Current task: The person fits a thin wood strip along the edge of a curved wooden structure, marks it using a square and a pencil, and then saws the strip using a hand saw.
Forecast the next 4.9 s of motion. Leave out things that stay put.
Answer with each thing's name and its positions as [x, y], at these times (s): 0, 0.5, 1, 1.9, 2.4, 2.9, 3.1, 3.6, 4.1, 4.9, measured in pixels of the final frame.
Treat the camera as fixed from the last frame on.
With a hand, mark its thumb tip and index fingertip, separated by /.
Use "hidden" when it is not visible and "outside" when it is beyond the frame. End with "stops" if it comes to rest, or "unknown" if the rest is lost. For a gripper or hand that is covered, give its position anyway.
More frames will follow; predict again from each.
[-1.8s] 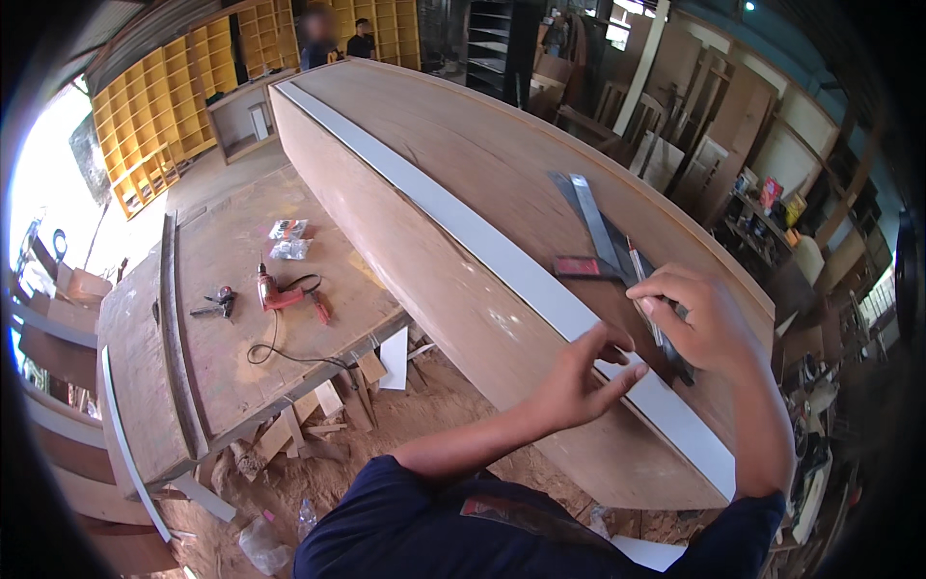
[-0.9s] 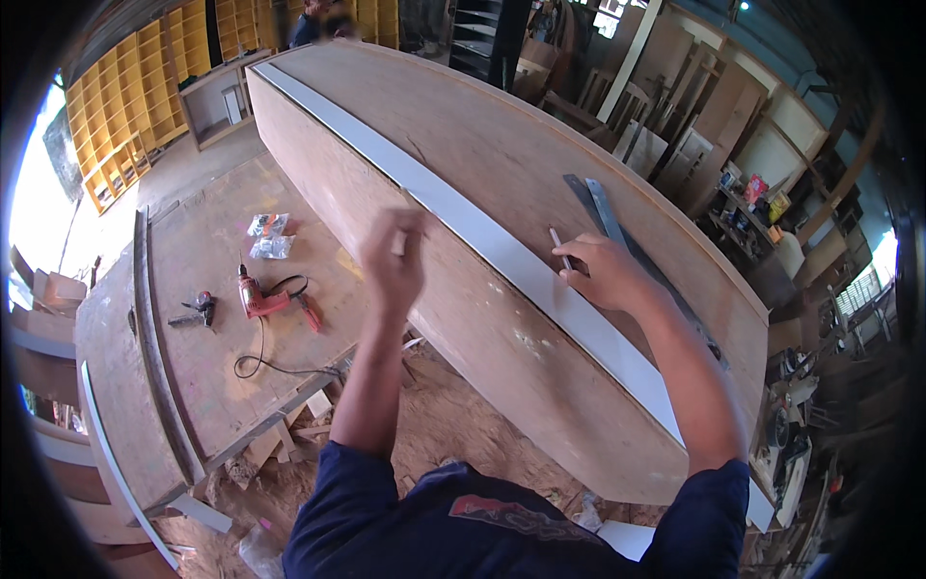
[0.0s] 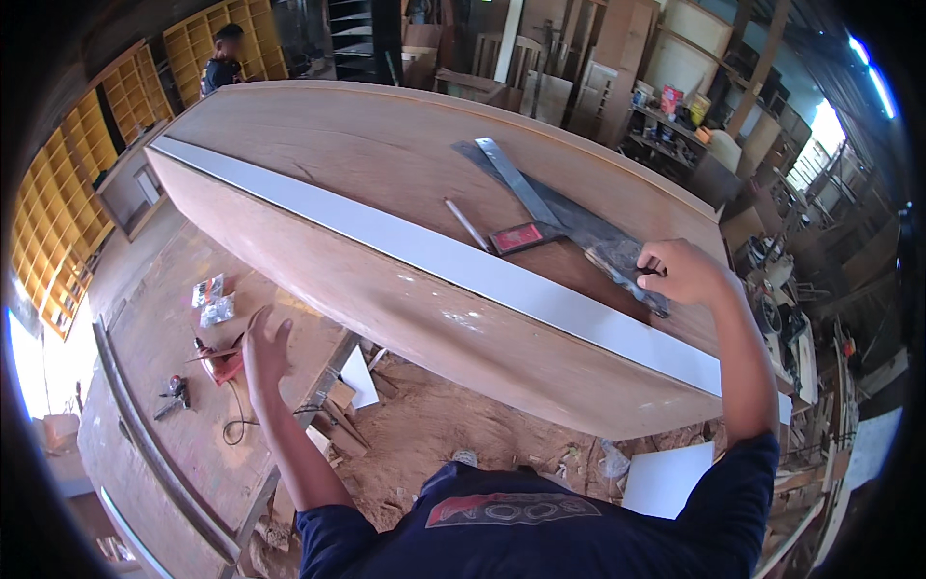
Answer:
long white wood strip: [420, 248] [432, 255] [445, 271] [531, 276] [506, 255] [487, 253] [491, 254] [480, 250] [473, 243] [438, 217]
hand saw: [586, 229] [643, 220] [792, 250] [779, 535] [761, 530] [805, 530] [824, 527] [824, 501] [821, 505] [718, 516]
left hand: [286, 323]/[269, 306] [563, 317]/[563, 289] [562, 322]/[561, 296] [713, 371]/[709, 348] [708, 360]/[708, 345] [715, 362]/[711, 348] [717, 363]/[715, 346] [715, 364]/[709, 346] [715, 363]/[710, 345] [720, 368]/[717, 348]
right hand: [647, 284]/[645, 267] [672, 294]/[676, 274] [799, 351]/[810, 345] [714, 562]/[705, 564] [701, 551]/[693, 556] [738, 554]/[739, 538] [759, 571]/[765, 547] [757, 548]/[764, 528] [762, 522]/[764, 512] [665, 470]/[671, 452]

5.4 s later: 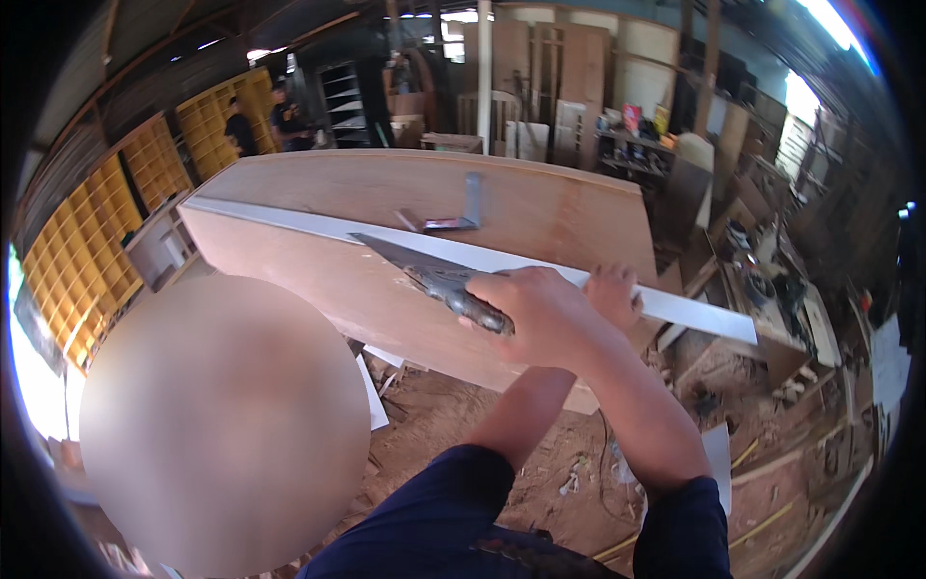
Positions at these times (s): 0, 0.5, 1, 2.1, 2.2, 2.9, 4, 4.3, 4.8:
long white wood strip: [434, 249] [518, 269] [521, 271] [489, 272] [462, 259] [434, 255] [488, 262] [476, 256] [431, 259]
hand saw: [434, 276] [719, 377] [727, 537] [627, 491] [607, 491] [595, 493] [732, 416] [739, 428] [786, 389]
left hand: [639, 295]/[631, 282] [616, 285]/[611, 275] [612, 278]/[607, 270] [629, 303]/[619, 289] [637, 305]/[625, 289] [637, 299]/[626, 284] [660, 291]/[653, 278] [692, 292]/[672, 288] [635, 315]/[605, 300]
right hand: [484, 328]/[488, 304] [703, 453]/[715, 424] outside [625, 480]/[623, 489] [613, 482]/[613, 487] [603, 478]/[607, 484] [729, 515]/[735, 502] [724, 540]/[730, 521] [747, 486]/[736, 492]

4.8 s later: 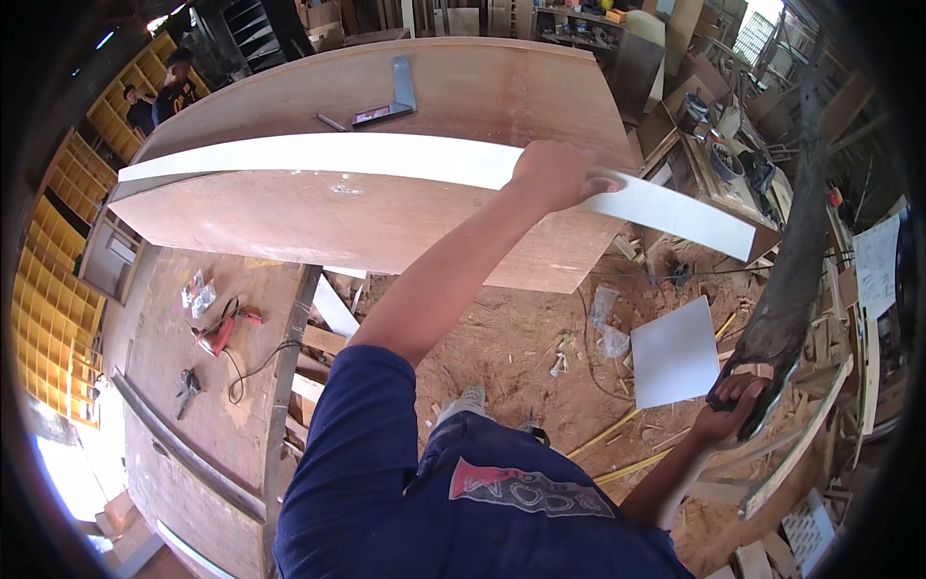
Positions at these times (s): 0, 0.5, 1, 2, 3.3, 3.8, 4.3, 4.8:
long white wood strip: [376, 153] [337, 176] [255, 407] [225, 529] [202, 533] [199, 532] [210, 541] [210, 539]
hand saw: [793, 282] [770, 313] [659, 364] [434, 549] outside outside outside outside
left hand: [622, 189]/[584, 173] [630, 275]/[593, 247] [546, 448]/[508, 433] outside/[348, 567] [272, 564]/[257, 556] [262, 558]/[248, 550] [275, 563]/[267, 559] [279, 565]/[267, 558]
right hand: [759, 383]/[748, 388] [729, 417]/[722, 413] [653, 450]/[657, 442] outside outside outside outside outside

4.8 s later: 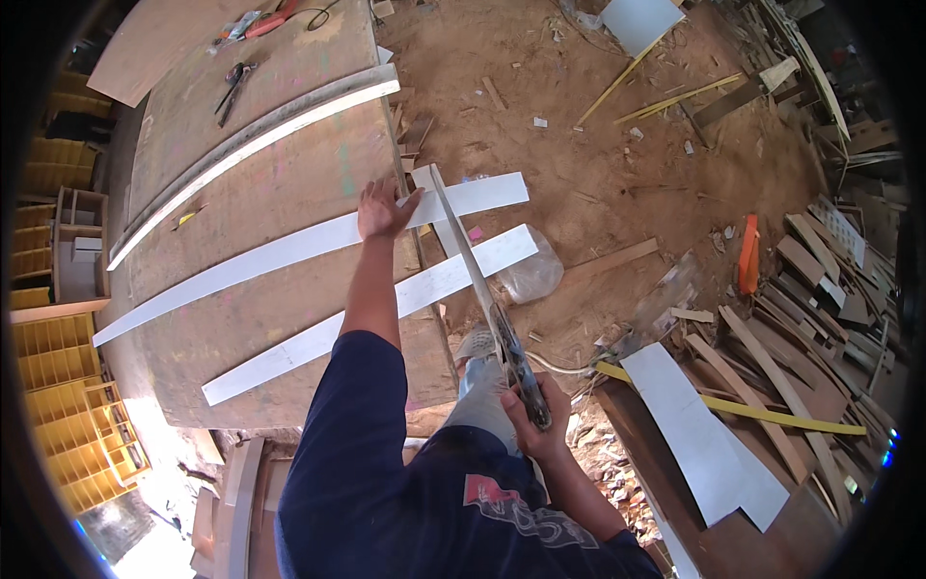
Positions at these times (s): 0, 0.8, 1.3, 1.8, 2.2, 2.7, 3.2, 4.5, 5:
hand saw: [485, 297] [457, 287] [457, 269] [454, 264] [462, 295] [457, 288] [449, 256] [462, 300] [446, 238]
left hand: [420, 192]/[396, 198] [433, 196]/[427, 197] [435, 195]/[425, 206] stops
right hand: [505, 394]/[518, 393] [468, 399]/[501, 359] [475, 375]/[500, 341] [468, 345]/[486, 315] [475, 399]/[497, 360] [465, 373]/[486, 340] [457, 337]/[478, 306] [471, 398]/[488, 363] [449, 301]/[468, 276]

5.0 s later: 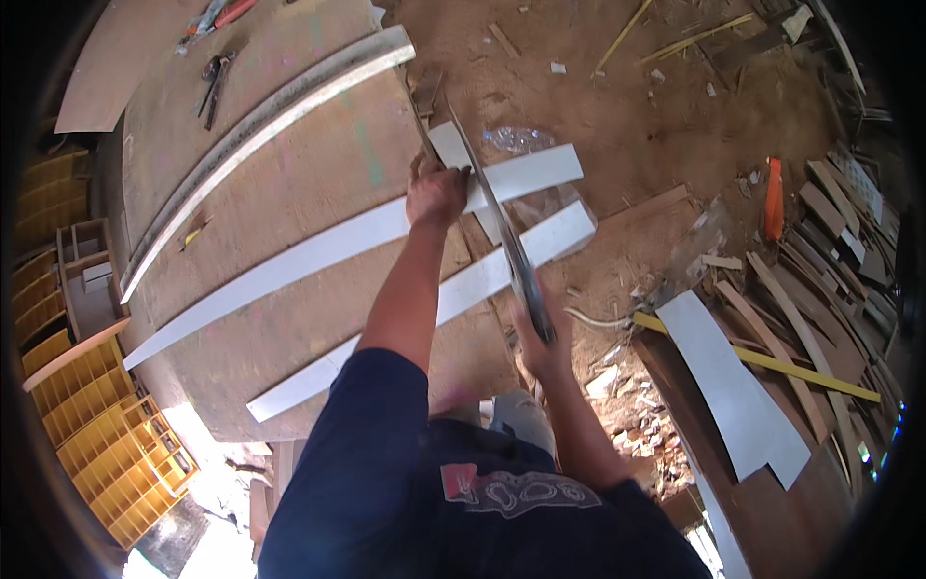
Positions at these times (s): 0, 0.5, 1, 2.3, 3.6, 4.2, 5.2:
hand saw: [505, 232] [504, 203] [528, 267] [516, 242] [517, 241] [505, 224] [526, 262]
right hand: [518, 304]/[532, 271] [527, 275]/[535, 247] [545, 353]/[555, 319] [538, 320]/[547, 288] [530, 308]/[538, 279] [520, 288]/[530, 266] [547, 343]/[564, 304]

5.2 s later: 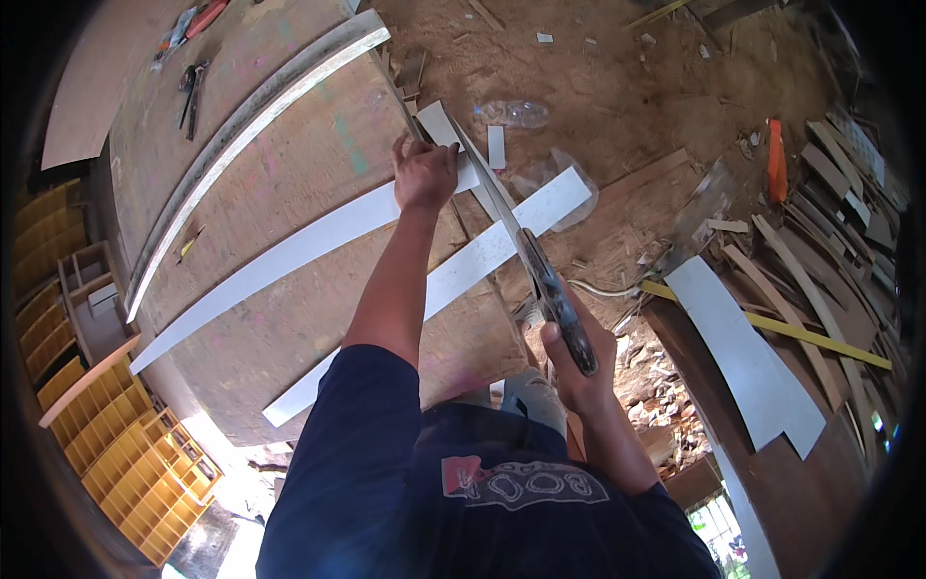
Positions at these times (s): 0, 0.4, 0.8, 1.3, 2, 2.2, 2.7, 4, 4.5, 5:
long white wood strip: [297, 250] [290, 254] [288, 253] [288, 255] [289, 257] [292, 252] [291, 253] [318, 315] [421, 335] [483, 146]
hand saw: [518, 239] [492, 196] [497, 197] [492, 192] [477, 174] [479, 171] [483, 179] [713, 387] [786, 299] [797, 149]
left hand: [456, 148]/[448, 161] [458, 149]/[450, 161] [460, 148]/[451, 163] [462, 151]/[453, 166] [463, 149]/[457, 164] [462, 151]/[454, 166] [461, 152]/[452, 166] [565, 215]/[544, 211] [682, 206]/[660, 207] [713, 68]/[688, 75]
right hand: [547, 324]/[563, 280] [524, 262]/[532, 233] [511, 241]/[516, 225] [508, 223]/[510, 238] [498, 209]/[503, 221] [493, 209]/[498, 220] [491, 211]/[498, 211] [702, 443]/[698, 434] [782, 350]/[783, 333] [817, 202]/[810, 201]

